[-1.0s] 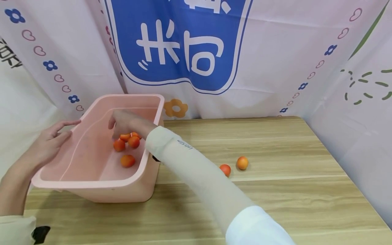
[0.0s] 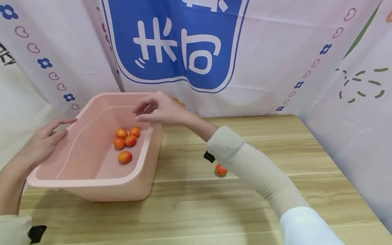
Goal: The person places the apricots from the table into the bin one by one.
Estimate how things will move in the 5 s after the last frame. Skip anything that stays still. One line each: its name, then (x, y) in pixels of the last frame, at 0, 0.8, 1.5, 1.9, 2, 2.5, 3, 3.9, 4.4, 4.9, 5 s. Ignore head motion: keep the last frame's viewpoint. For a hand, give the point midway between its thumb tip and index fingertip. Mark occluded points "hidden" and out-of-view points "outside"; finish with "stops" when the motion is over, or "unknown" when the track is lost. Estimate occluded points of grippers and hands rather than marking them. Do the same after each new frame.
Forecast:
reddish apricot: (221, 169) (221, 169) (221, 169) (221, 169) (221, 169) (221, 169) (220, 166) (213, 153) (212, 145) (207, 137) (206, 136)
right hand: (131, 117) (184, 149) (209, 162) (214, 169) (215, 170) (214, 171) (213, 168) (206, 154) (205, 146) (201, 139) (199, 136)

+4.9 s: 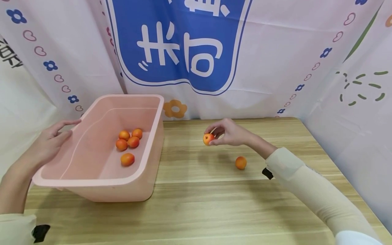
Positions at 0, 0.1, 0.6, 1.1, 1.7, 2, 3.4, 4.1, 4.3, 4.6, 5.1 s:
reddish apricot: (209, 139) (207, 137) (197, 126) (187, 118) (167, 114) (153, 114) (110, 126) (105, 133) (106, 135) (111, 141) (114, 141)
right hand: (202, 140) (201, 138) (191, 127) (181, 118) (162, 113) (147, 113) (102, 127) (97, 133) (99, 135) (102, 141) (106, 140)

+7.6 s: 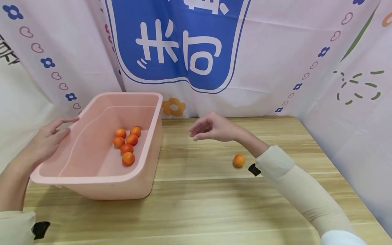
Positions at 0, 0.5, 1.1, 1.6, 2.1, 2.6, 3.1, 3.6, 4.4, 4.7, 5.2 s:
yellow-orange apricot: (239, 161) (239, 161) (239, 161) (239, 160) (236, 159) (229, 154) (223, 145) (219, 142) (208, 129) (200, 125) (185, 115)
right hand: (187, 137) (210, 144) (227, 157) (231, 162) (228, 161) (222, 155) (216, 146) (213, 144) (201, 130) (193, 126) (178, 116)

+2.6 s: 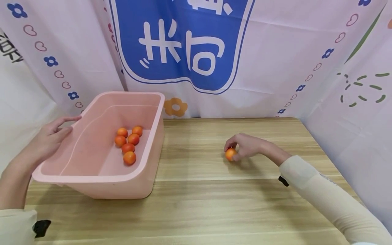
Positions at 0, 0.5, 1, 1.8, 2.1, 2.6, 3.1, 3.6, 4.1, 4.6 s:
yellow-orange apricot: (231, 154) (225, 146) (221, 143) (210, 129) (201, 126) (187, 116) (164, 110) (142, 114) (123, 125) (109, 131)
right hand: (224, 155) (218, 147) (214, 144) (203, 131) (195, 127) (180, 116) (157, 109) (135, 115) (114, 127) (100, 134)

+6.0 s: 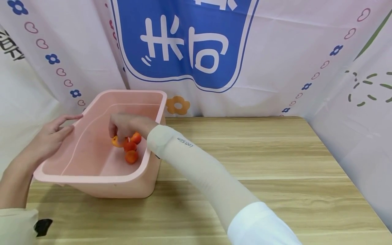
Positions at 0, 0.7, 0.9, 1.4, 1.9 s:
yellow-orange apricot: (118, 142) (113, 163) stops

